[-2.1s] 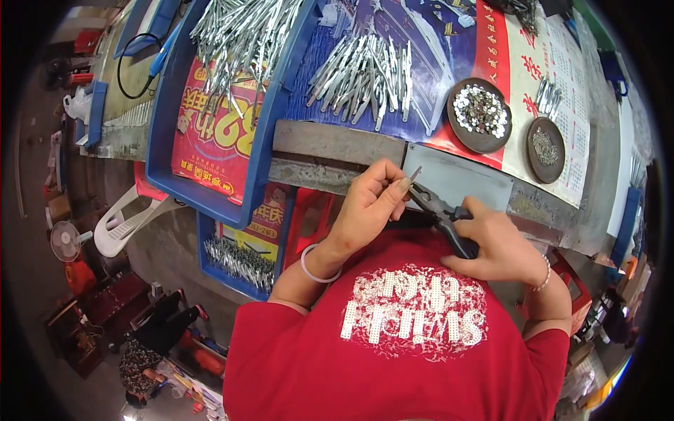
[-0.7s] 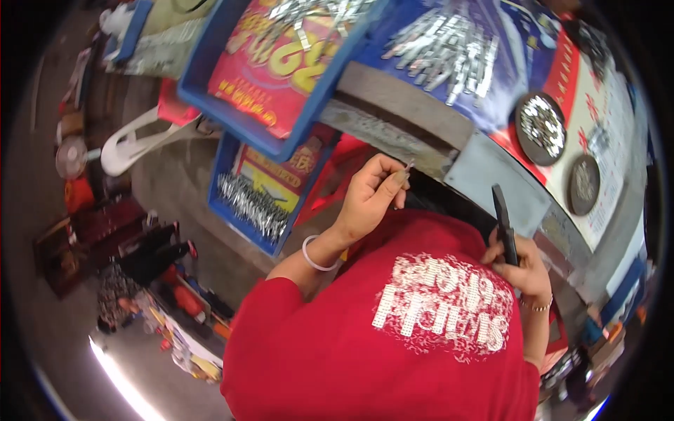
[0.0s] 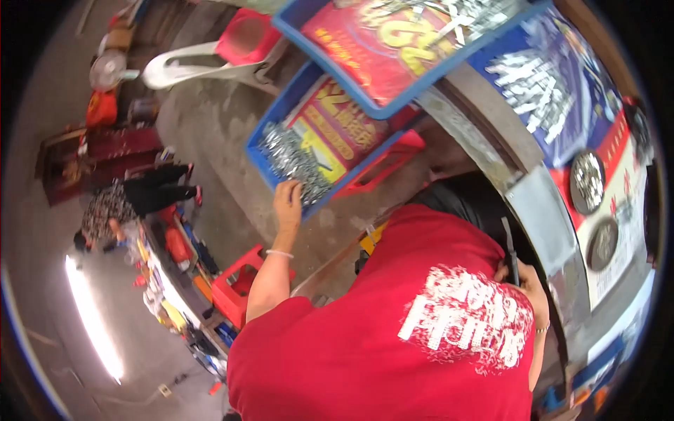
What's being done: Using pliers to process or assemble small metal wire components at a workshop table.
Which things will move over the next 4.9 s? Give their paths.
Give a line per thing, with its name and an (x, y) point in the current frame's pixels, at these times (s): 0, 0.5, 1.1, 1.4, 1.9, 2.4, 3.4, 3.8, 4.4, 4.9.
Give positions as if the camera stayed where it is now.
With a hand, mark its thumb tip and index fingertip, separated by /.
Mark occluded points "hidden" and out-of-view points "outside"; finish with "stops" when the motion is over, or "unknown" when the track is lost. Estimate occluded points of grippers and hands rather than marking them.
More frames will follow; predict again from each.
black pliers: (511, 256) (512, 260) (569, 271) (578, 269) (580, 264) (573, 264) (578, 228) (580, 233) (558, 223) (545, 232)
thin silver metal strip: hidden hidden hidden hidden hidden hidden (552, 173) (547, 173) (545, 169) (546, 186)
left hand: (296, 187)/(296, 184) (454, 236)/(468, 235) (588, 338)/(602, 335) unknown
right hand: (500, 289)/(499, 282) (496, 292)/(498, 283) (540, 298)/(542, 286) (546, 290)/(548, 278) (555, 280)/(557, 273) (549, 281)/(551, 274) (556, 238)/(559, 226) (566, 232)/(576, 227) (546, 252)/(561, 244) (529, 273)/(548, 248)

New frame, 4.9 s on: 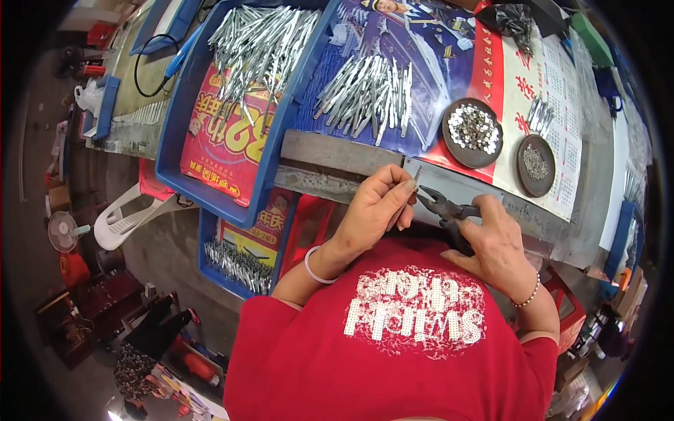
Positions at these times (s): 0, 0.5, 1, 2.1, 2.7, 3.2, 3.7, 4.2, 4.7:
black pliers: (449, 214) (449, 221) (447, 216) (442, 212) (444, 222) (438, 210) (438, 210) (460, 204) (435, 206)
thin silver metal strip: (414, 182) (422, 187) (415, 180) (413, 179) (411, 181) (406, 180) (406, 180) (280, 226) hidden
left hand: (407, 184)/(410, 190) (416, 190)/(415, 196) (410, 183)/(410, 190) (408, 182)/(409, 187) (406, 181)/(404, 188) (402, 181)/(402, 187) (403, 183)/(402, 188) (275, 231)/(272, 230) (228, 266)/(226, 265)
right hand: (454, 257)/(460, 225) (455, 263)/(458, 236) (452, 265)/(461, 235) (448, 252)/(458, 231) (447, 266)/(445, 247) (446, 246)/(453, 227) (446, 251)/(449, 234) (462, 245)/(458, 237) (435, 243)/(434, 236)

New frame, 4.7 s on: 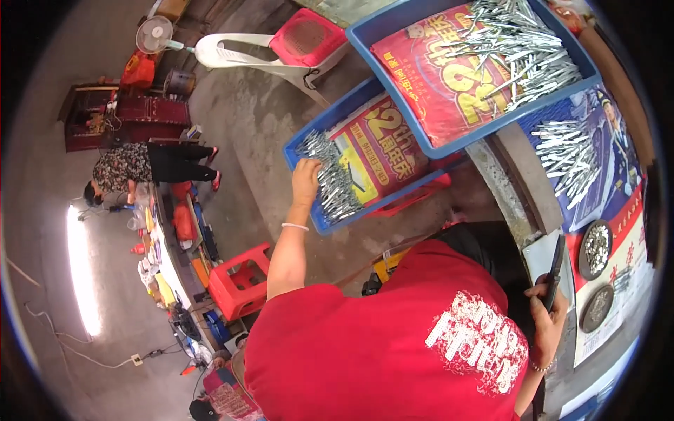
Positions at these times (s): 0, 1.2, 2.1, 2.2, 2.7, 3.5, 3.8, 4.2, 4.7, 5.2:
black pliers: (553, 277) (551, 331) (571, 305) (572, 299) (575, 271) (576, 271) (557, 281) (553, 288) (550, 292) (548, 284)
thin silver metal strip: hidden hidden (563, 198) (558, 193) (561, 223) (563, 218) (567, 232) (566, 249) (564, 253) (562, 247)
left hand: (316, 166)/(315, 164) (593, 164)/(588, 148) (558, 201)/(568, 194) (555, 199)/(565, 185) (557, 217)/(561, 214) (560, 219)/(556, 219) (562, 230)/(558, 237) (564, 247)/(560, 253) (563, 253)/(557, 254) (561, 245)/(554, 249)
right hand: (533, 302)/(532, 296) (538, 328)/(544, 323) (551, 304)/(556, 295) (551, 299)/(557, 289) (557, 281)/(566, 266) (556, 290)/(565, 289) (537, 308)/(554, 303) (532, 323)/(553, 307) (530, 334)/(538, 310) (527, 320)/(545, 305)

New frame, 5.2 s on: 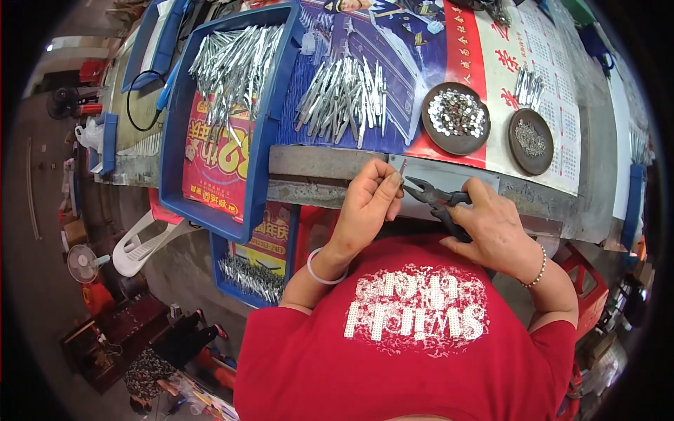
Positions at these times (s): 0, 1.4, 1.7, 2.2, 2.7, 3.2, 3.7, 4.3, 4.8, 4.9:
black pliers: (438, 201) (436, 205) (436, 206) (443, 212) (447, 190) (473, 189) (513, 210) (483, 207) (467, 187) (453, 187)
thin silver metal strip: (401, 174) (401, 177) (400, 174) (285, 234) hidden hidden hidden hidden hidden hidden
thin silver metal strip: hidden hidden hidden hidden hidden hidden hidden (405, 105) (369, 143) (376, 151)
left hand: (396, 176)/(397, 182) (394, 179)/(396, 187) (392, 177)/(393, 185) (282, 248)/(281, 246) (243, 283)/(241, 281) (348, 207)/(348, 198) (392, 93)/(380, 88) (398, 113)/(387, 108) (367, 154)/(362, 129) (371, 157)/(371, 135)
right hand: (451, 247)/(455, 217) (451, 239)/(453, 219) (452, 248)/(452, 228) (455, 243)/(452, 236) (445, 226)/(452, 219) (460, 224)/(460, 219) (495, 231)/(495, 228) (472, 236)/(473, 229) (456, 219)/(455, 208) (445, 219)/(444, 207)

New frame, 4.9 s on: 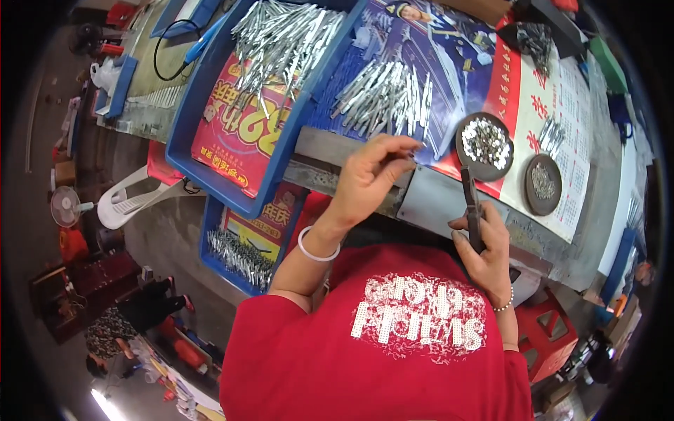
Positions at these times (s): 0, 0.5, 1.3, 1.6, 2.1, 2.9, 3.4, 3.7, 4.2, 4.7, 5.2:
black pliers: (472, 209) (455, 196) (476, 216) (467, 207) (447, 214) (447, 227) (444, 219) (446, 229) (439, 217) (443, 229) (437, 219)
thin silver metal strip: (412, 158) (424, 167) (419, 181) (404, 169) (412, 175) (418, 185) (417, 183) (417, 186) (413, 181) stops
left hand: (405, 163)/(411, 142) (418, 177)/(420, 165) (416, 177)/(417, 171) (398, 171)/(403, 173) (408, 180)/(410, 188) (413, 186)/(411, 194) (411, 185)/(410, 192) (410, 187)/(408, 194) (408, 184)/(406, 191) stops
right hand: (458, 237)/(459, 226) (443, 223)/(443, 211) (457, 226)/(458, 215) (458, 237)/(471, 225) (451, 258)/(461, 229) (451, 287)/(449, 253) (450, 258)/(461, 237) (449, 281)/(452, 261) (446, 255)/(456, 237) (444, 270)/(434, 254) (445, 254)/(456, 240)

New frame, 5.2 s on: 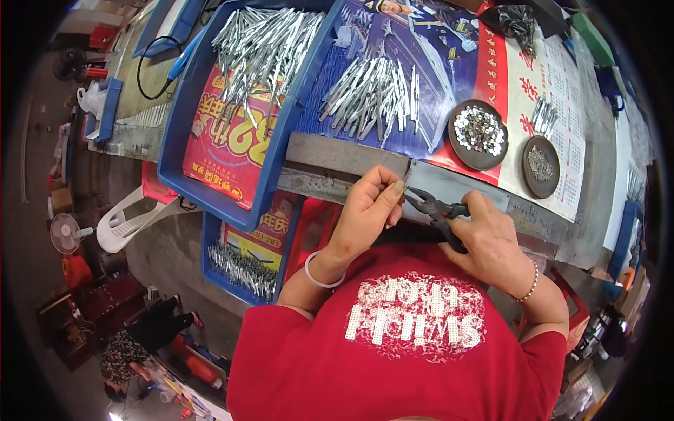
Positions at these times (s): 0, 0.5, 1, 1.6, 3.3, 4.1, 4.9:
black pliers: (438, 213) (439, 216) (442, 225) (435, 213) (499, 225) (466, 189) (456, 200)
thin silver metal strip: (406, 179) (407, 184) (352, 208) hidden hidden hidden hidden
thin silver metal strip: hidden hidden hidden hidden hidden (416, 163) (400, 160)
left hand: (400, 184)/(400, 190) (401, 189)/(402, 195) (345, 215)/(346, 216) (222, 270)/(221, 269) (424, 93)/(414, 86) (408, 168)/(408, 162) (393, 163)/(396, 168)
right hand: (449, 248)/(459, 232) (450, 251)/(460, 234) (452, 267)/(439, 246) (435, 251)/(440, 238) (486, 250)/(484, 241) (463, 217)/(457, 199) (462, 230)/(475, 217)

